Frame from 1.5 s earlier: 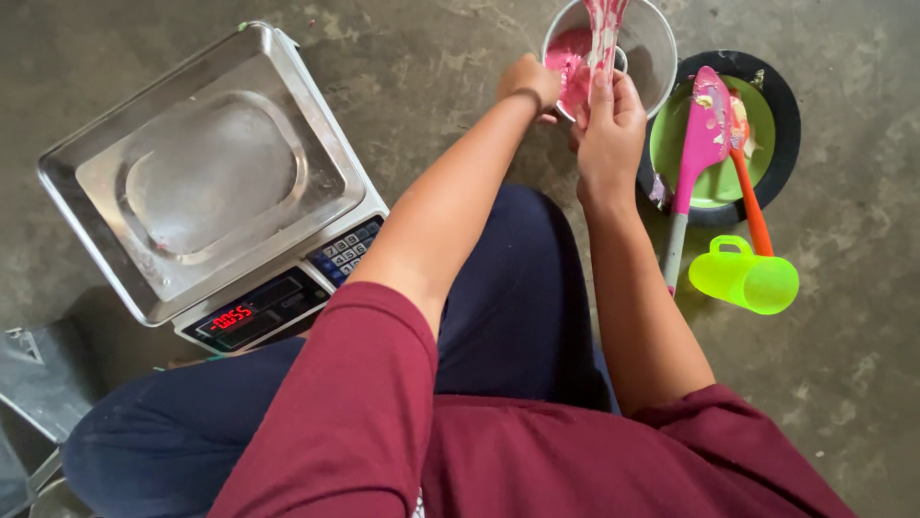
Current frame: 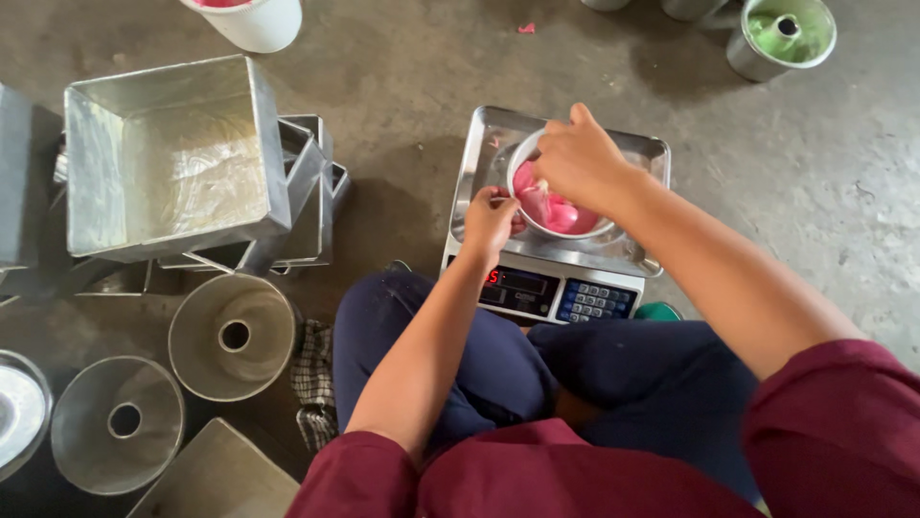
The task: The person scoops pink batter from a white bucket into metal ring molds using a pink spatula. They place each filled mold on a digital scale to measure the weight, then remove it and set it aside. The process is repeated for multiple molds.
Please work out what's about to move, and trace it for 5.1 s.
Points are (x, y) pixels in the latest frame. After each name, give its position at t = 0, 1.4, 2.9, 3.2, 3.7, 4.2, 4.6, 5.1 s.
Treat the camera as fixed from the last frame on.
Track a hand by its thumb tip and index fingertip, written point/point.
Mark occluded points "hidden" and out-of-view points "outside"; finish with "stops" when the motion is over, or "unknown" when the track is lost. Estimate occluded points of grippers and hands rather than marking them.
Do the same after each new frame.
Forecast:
metal ring mold with pink batter: (562, 186) (552, 197) (534, 182) (533, 179) (535, 179) (535, 177) (530, 166) (538, 161)
small pink batter-coated spatula: (539, 196) hidden (557, 136) (554, 133) (553, 140) (550, 148) (571, 163) (552, 205)
left hand: (515, 202)/(512, 194) (497, 175)/(498, 167) (486, 199)/(477, 194) (480, 177)/(474, 174) (482, 168)/(477, 162) (484, 170)/(477, 160) (522, 207)/(519, 210) (494, 188)/(491, 190)
right hand: (561, 185)/(548, 183) (524, 174)/(526, 156) (590, 121)/(601, 122) (579, 126)/(583, 130) (587, 139)/(587, 143) (586, 144)/(588, 147) (608, 188)/(604, 180) (596, 227)/(589, 210)

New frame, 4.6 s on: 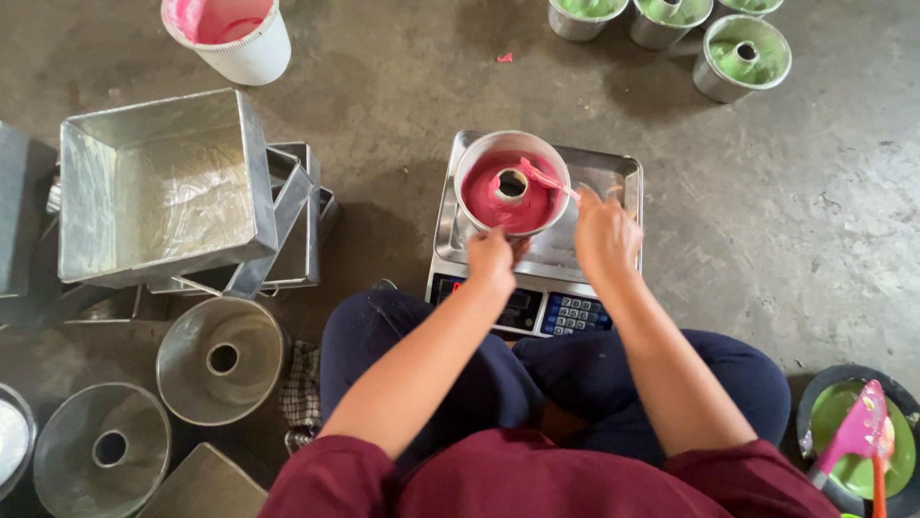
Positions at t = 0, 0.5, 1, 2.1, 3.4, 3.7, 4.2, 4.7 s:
metal ring mold with pink batter: (512, 184) (519, 180) (523, 180) (552, 194) (539, 192) (537, 190) (382, 150) outside
small pink batter-coated spatula: (549, 181) (531, 222) (556, 236) (586, 250) (558, 228) (557, 226) (530, 153) (560, 142)
left hand: (505, 224)/(503, 228) (478, 207)/(475, 209) (487, 209)/(480, 206) (539, 239)/(523, 230) (496, 211)/(497, 215) (498, 211)/(496, 213) (362, 193)/(370, 193) (459, 92)/(438, 63)
right hand: (585, 204)/(581, 196) (574, 242)/(567, 226) (616, 251)/(602, 240) (621, 268)/(618, 285) (593, 262)/(596, 256) (594, 262)/(596, 254) (558, 208)/(560, 187) (571, 198)/(574, 186)

